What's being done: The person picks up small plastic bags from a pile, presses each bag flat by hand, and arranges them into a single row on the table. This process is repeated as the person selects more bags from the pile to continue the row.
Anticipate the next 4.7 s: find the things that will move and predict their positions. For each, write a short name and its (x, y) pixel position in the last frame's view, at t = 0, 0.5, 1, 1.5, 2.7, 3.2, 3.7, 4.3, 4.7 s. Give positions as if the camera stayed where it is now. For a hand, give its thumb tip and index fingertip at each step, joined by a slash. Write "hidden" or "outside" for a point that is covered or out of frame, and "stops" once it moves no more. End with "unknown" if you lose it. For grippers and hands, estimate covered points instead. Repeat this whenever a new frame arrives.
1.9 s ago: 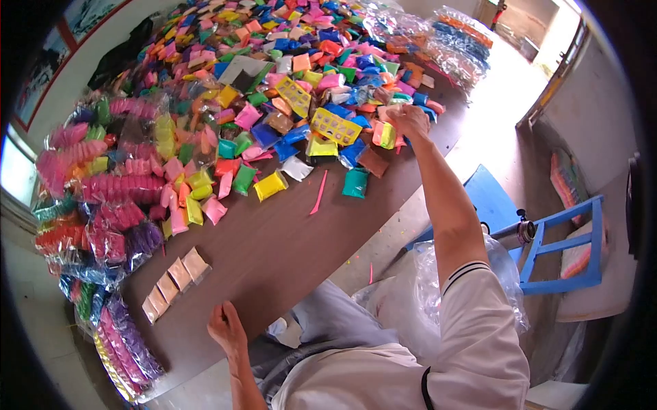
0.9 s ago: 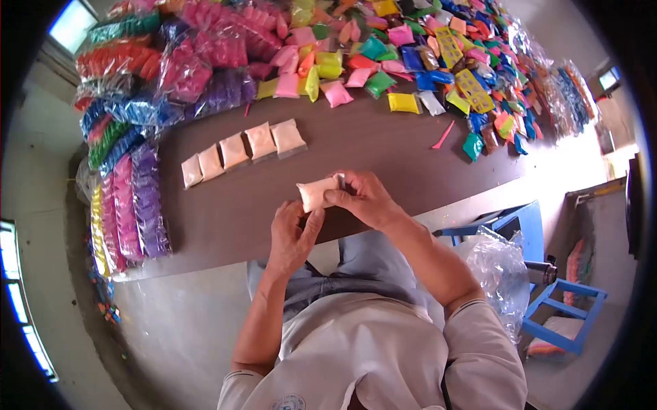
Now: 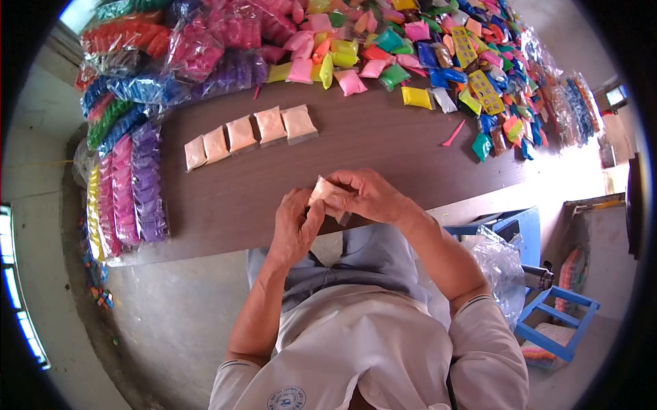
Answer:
peach clay bag: (328, 197) (330, 194) (329, 194) (330, 194) (348, 138) (331, 115) stops
left hand: (321, 204)/(318, 206) (323, 202)/(319, 203) (326, 202)/(320, 207) (330, 202)/(324, 206) (325, 202)/(322, 208) (326, 207)/(325, 209) (327, 204)/(324, 212) (326, 193)/(319, 205) (332, 187)/(323, 203)
right hand: (327, 197)/(325, 194) (326, 191)/(316, 184) (330, 186)/(322, 195) (333, 182)/(324, 197) (348, 135)/(352, 124) (333, 117)/(341, 111) (360, 127)/(363, 124) (539, 137)/(537, 141) (525, 133)/(528, 138)

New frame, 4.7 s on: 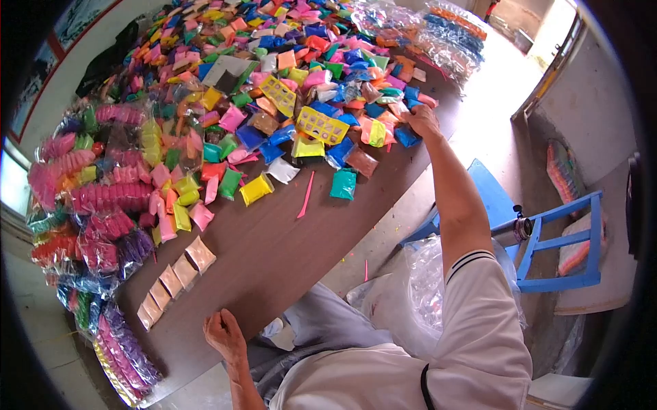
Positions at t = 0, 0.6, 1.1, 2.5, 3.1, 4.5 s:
peach clay bag: (400, 110) (337, 184) (221, 310) (222, 234) (216, 237) (232, 228)
left hand: (224, 311)/(227, 323) (219, 309)/(229, 321) (225, 323)/(230, 325) (228, 327)/(231, 330) stops
right hand: (401, 116)/(411, 116) (345, 191)/(345, 185) (227, 317)/(228, 313) (216, 235)/(219, 221) (218, 244)/(217, 236) (232, 230)/(234, 222)

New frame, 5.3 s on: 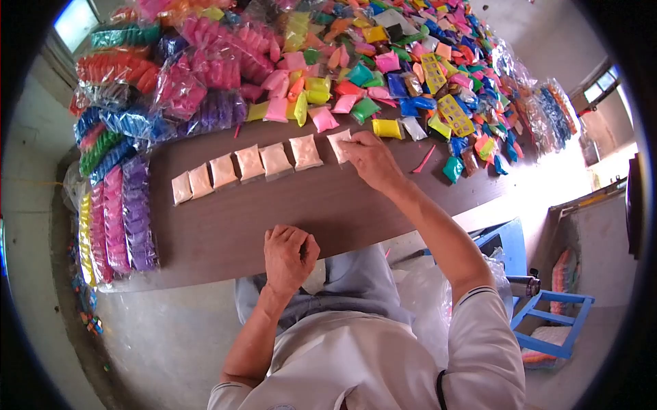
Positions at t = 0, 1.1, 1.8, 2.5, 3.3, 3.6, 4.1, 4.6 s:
peach clay bag: hidden hidden (523, 127) (518, 125) (400, 160) (340, 174) (317, 198) (325, 203)
left hand: (309, 238)/(306, 244) (310, 239)/(307, 247) (310, 218)/(308, 234) (305, 218)/(303, 235) (373, 179)/(376, 207) (323, 178)/(342, 193) (304, 192)/(324, 203) (322, 199)/(333, 205)
right hand: (351, 156)/(343, 143) (411, 153)/(413, 147) (528, 151)/(529, 146) (519, 131)/(519, 129) (411, 173)/(406, 176) (352, 183)/(344, 184) (323, 212)/(324, 210) (333, 197)/(331, 204)

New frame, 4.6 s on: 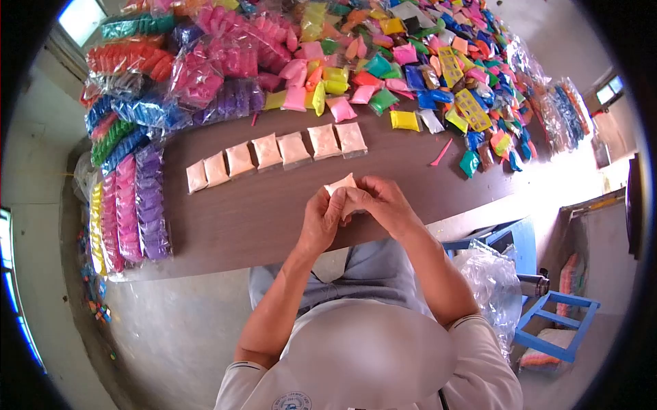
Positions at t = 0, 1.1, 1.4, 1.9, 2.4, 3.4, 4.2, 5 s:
peach clay bag: (196, 176) (196, 176) (196, 176) (196, 176) (196, 176) (176, 183) stops
peach clay bag: (239, 160) (239, 160) (239, 160) (239, 160) (239, 160) (225, 162) (209, 175) (209, 175)
peach clay bag: (267, 152) (267, 152) (267, 152) (267, 152) (267, 152) (267, 152) hidden (253, 153)
peach clay bag: (294, 150) (294, 150) (294, 150) (294, 150) (294, 150) (294, 150) (294, 150) (277, 149)
peach clay bag: (323, 141) (323, 141) (323, 141) (323, 141) (323, 141) (323, 141) (323, 141) (301, 149)
peach clay bag: (351, 139) (351, 139) (351, 139) (351, 139) (351, 139) (351, 139) (351, 139) (322, 145)
peach clay bag: (344, 193) hidden hidden (373, 143) stops
left hand: (341, 189)/(351, 195) (361, 210)/(360, 209) (359, 211)/(359, 210) (355, 213)/(356, 212) (355, 215)/(358, 211) (356, 241)/(360, 224) (351, 237)/(354, 230) (354, 236)/(354, 231)
right hand: (352, 187)/(349, 194) (359, 141)/(356, 118) (349, 148)/(343, 131) (295, 157)/(291, 136) (243, 172)/(236, 143) (185, 200)/(175, 177) (228, 180)/(224, 146) (319, 161)/(321, 127)

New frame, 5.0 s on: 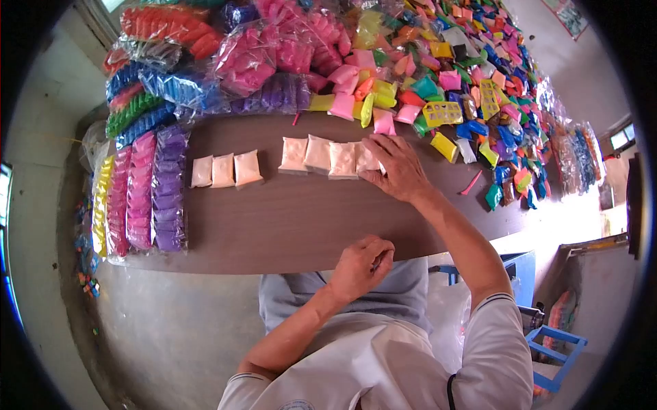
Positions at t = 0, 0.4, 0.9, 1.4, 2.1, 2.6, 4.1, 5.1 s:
peach clay bag: (294, 155) (279, 156) (279, 155) (271, 167) stops
peach clay bag: (318, 154) (302, 157) (300, 161) (298, 165) stops
peach clay bag: (343, 159) (326, 165) hidden hidden (325, 167) (320, 157) stops
peach clay bag: (366, 159) (349, 160) (350, 148) (350, 148) (347, 153) stops
left hand: (390, 256)/(391, 250) (389, 260)/(391, 254) (388, 257)/(391, 251) (389, 255)/(391, 251) (389, 258)/(390, 251) (389, 256)/(393, 251) (393, 225)/(384, 239) (386, 224)/(387, 228)
right hand: (362, 174)/(369, 140) (343, 176)/(354, 141) (282, 177)/(276, 134) (294, 182)/(288, 147) (325, 188)/(328, 144) (336, 181)/(343, 142) (517, 121)/(517, 117) (394, 229)/(384, 225)

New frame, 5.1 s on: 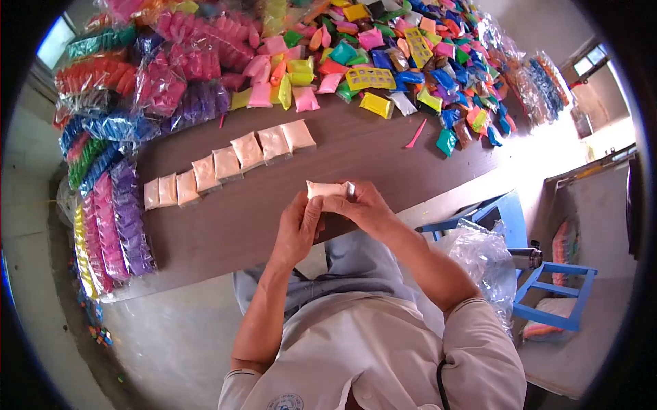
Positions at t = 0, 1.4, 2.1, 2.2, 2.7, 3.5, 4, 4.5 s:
peach clay bag: (327, 191) (330, 196) (330, 203) (331, 203) (328, 201) (344, 125) (329, 121) (320, 126)
left hand: (317, 197)/(325, 201) (327, 204)/(317, 211) (322, 201)/(318, 214) (321, 201)/(317, 214) (314, 195)/(317, 211) (328, 203)/(330, 211) stops
right hand: (326, 200)/(318, 199) (334, 195)/(324, 196) (335, 194)/(325, 199) (339, 192)/(329, 199) (349, 197)/(339, 210) (348, 132)/(353, 127) (346, 128)/(344, 115) (334, 134)/(327, 121)

